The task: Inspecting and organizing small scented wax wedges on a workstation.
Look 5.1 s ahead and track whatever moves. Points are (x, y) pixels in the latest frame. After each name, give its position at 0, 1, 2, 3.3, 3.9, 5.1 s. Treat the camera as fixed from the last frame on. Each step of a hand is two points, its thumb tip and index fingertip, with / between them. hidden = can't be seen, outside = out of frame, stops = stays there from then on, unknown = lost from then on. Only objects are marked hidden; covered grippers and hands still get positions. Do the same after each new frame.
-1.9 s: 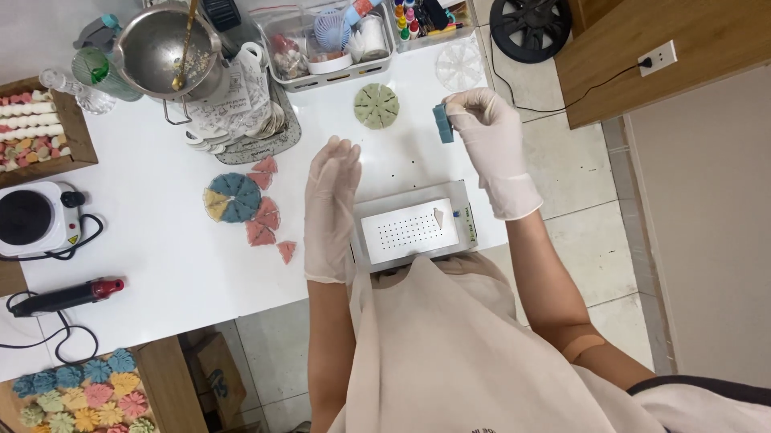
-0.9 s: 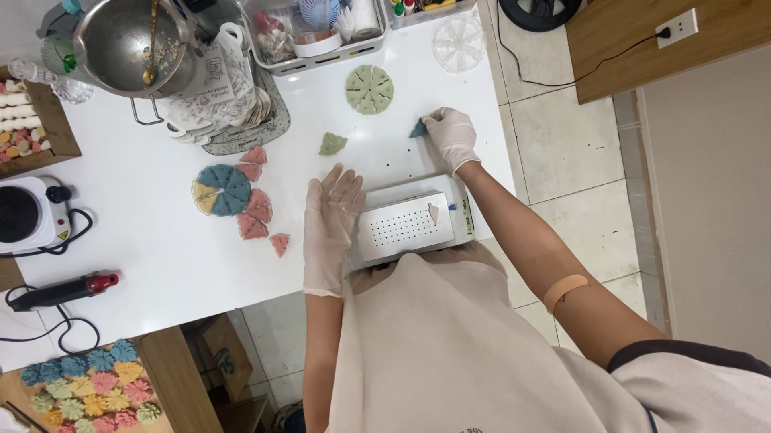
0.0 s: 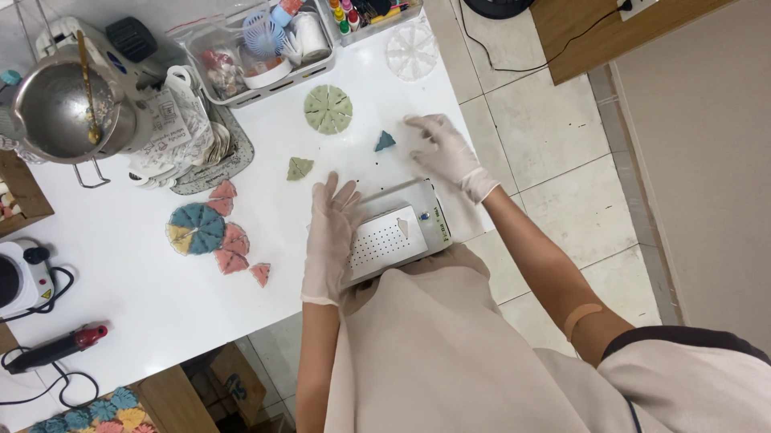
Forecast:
blue wax wedge: (384, 141) (384, 141) (380, 87) (366, 87) stops
clear plastic wedge mold: (418, 130) (428, 94) hidden hidden hidden (435, 95)
left hand: (316, 186)/(335, 174) (308, 207)/(327, 195) (295, 261)/(309, 241) (306, 254)/(314, 240) (307, 255)/(314, 240) (204, 258)/(171, 271)
right hand: (413, 158)/(405, 121) (426, 109)/(434, 69) (388, 88)/(374, 84) (375, 84)/(357, 84) (375, 82)/(349, 73) (433, 148)/(426, 133)

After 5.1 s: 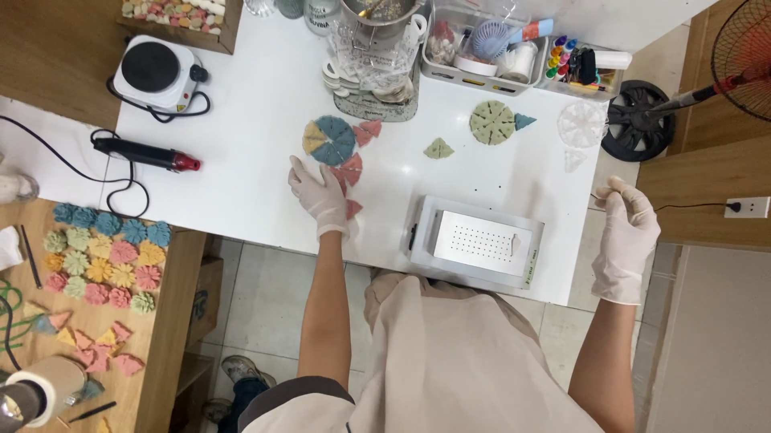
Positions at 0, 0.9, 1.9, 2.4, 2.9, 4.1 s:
blue wax wedge: (322, 155) (319, 165) (525, 196) (537, 199) (539, 196) (534, 175)
clear plastic wedge mold: (322, 155) (319, 165) (522, 195) (535, 196) (538, 193) (533, 173)
left hand: (325, 165)/(292, 157) (320, 167)/(322, 183) (515, 198)/(513, 179) (527, 197)/(526, 181) (532, 193)/(531, 187) (525, 166)/(530, 161)
right hand: (611, 194)/(612, 180) (534, 213)/(530, 197) (540, 201)/(540, 179) (550, 200)/(555, 182) (548, 195)/(551, 183) (552, 174)/(552, 157)

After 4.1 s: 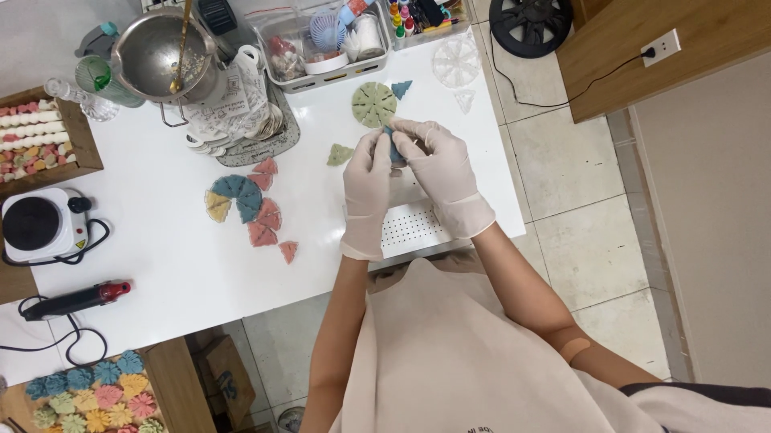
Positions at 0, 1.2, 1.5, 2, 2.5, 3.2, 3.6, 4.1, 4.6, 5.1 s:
blue wax wedge: (393, 146) (387, 148) (387, 146) (387, 144) (383, 144) (379, 147) (395, 160) (405, 165) stops
clear plastic wedge mold: (390, 144) (384, 146) (385, 144) (384, 141) (380, 143) (377, 145) (390, 160) (400, 166) stops
left hand: (384, 140)/(391, 132) (374, 133)/(404, 137) (372, 132)/(402, 134) (376, 143)/(382, 132) (372, 146)/(378, 138) (403, 160)/(377, 115) (420, 179)/(391, 128) (429, 189)/(404, 138) stops
right hand: (399, 139)/(393, 123) (398, 158)/(392, 154) (401, 154)/(399, 151) (399, 133)/(391, 126) (396, 139)/(389, 131) (402, 138)/(391, 139) (410, 164)/(407, 155) (415, 164)/(416, 159) (418, 164)/(421, 160) (419, 162)/(423, 160)

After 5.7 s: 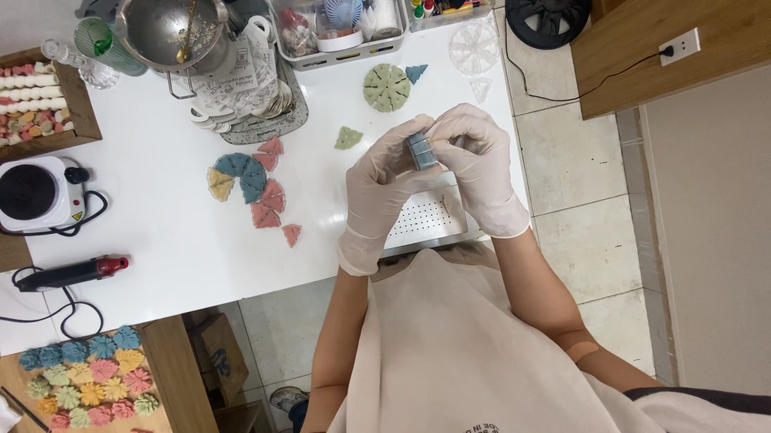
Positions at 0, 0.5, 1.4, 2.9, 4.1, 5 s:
blue wax wedge: (422, 150) (474, 117) (501, 137) (420, 177) (446, 49) (417, 68)
clear plastic wedge mold: (417, 152) (374, 134) (388, 146) (393, 183) (381, 190) (388, 185)
left hand: (437, 174)/(422, 121) (396, 155)/(373, 109) (368, 127)/(398, 112) (404, 185)/(412, 170) (369, 174)/(383, 170) (381, 179)/(387, 173)
right hand: (431, 148)/(436, 147) (482, 115)/(487, 114) (516, 128)/(515, 133) (411, 203)/(434, 153) (452, 54)/(436, 41) (423, 57)/(402, 61)

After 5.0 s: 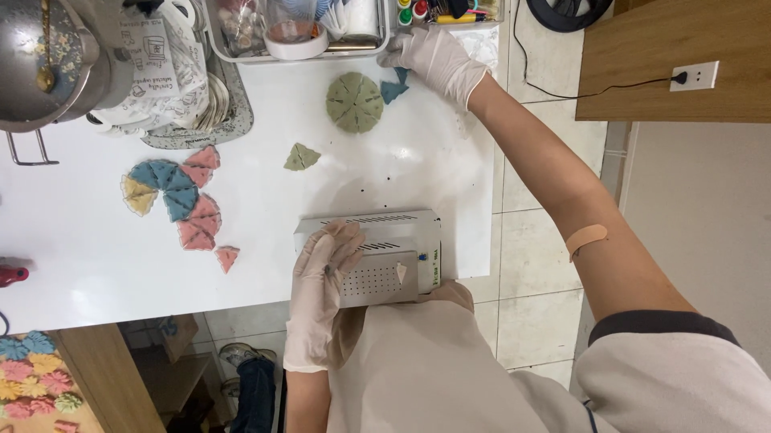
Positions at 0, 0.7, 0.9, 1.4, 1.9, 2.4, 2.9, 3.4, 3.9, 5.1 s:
blue wax wedge: (401, 73) (400, 74) (398, 73) (397, 73) (397, 75) (382, 67) stops
clear plastic wedge mold: (336, 244) (336, 256) (334, 260) (333, 262) (319, 264) (182, 277) (44, 233) (62, 215) outside outside
small beige scraper: (401, 273) (401, 273) (401, 273) (401, 273) (401, 273) (401, 273) (401, 273) (401, 273) (391, 254) outside
left hand: (327, 239)/(338, 225) (326, 250)/(335, 236) (325, 253)/(333, 240) (321, 255)/(332, 241) (308, 255)/(323, 240) (136, 270)/(179, 230) (5, 224)/(36, 202) (29, 215)/(56, 195) outside/(3, 203) outside
right hand: (411, 60)/(383, 60) (406, 75)/(392, 60) (402, 74)/(395, 58) (401, 73)/(394, 58) (401, 72)/(393, 55) (403, 74)/(395, 53) (298, 173)/(303, 161) (330, 216)/(337, 205) (380, 258)/(392, 255) (21, 124)/(15, 105)

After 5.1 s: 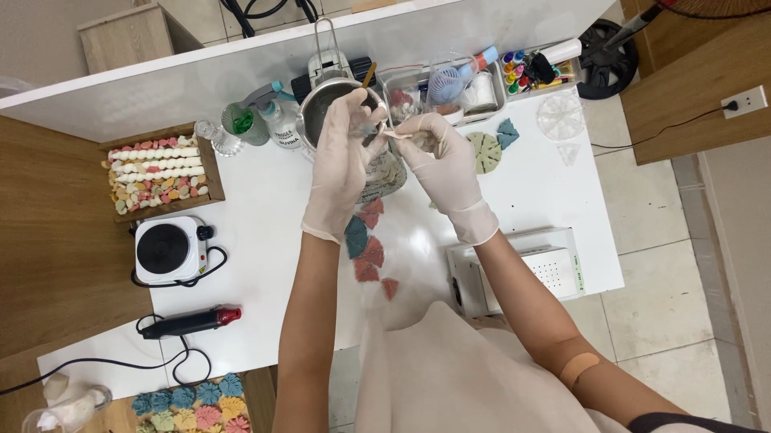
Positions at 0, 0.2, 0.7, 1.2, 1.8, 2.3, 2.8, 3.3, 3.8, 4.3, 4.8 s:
clear plastic wedge mold: (366, 130) (363, 127) (360, 130) (358, 138) (370, 137) (362, 124) (361, 102) (362, 101) (358, 115) stops
small beige scraper: (393, 133) (392, 136) (373, 127) (371, 136) (382, 132) (377, 115) (381, 104) (383, 111) (371, 107) stops
left hand: (340, 104)/(362, 98) (338, 110)/(356, 115) (334, 113)/(365, 113) (331, 113)/(364, 119) (365, 122)/(369, 121) (347, 102)/(356, 99) (368, 100)/(356, 70) (364, 97)/(351, 63) (351, 86)/(360, 94) (351, 81)/(358, 88) (353, 88)/(361, 87)
right hand: (401, 141)/(402, 131) (395, 142)/(399, 128) (380, 139)/(382, 122) (384, 152)/(374, 135) (386, 145)/(383, 138) (378, 119)/(384, 101) (380, 112)/(383, 97) (388, 119)/(394, 105) (378, 119)/(375, 109) (375, 116)/(382, 107) (370, 115)/(376, 104)

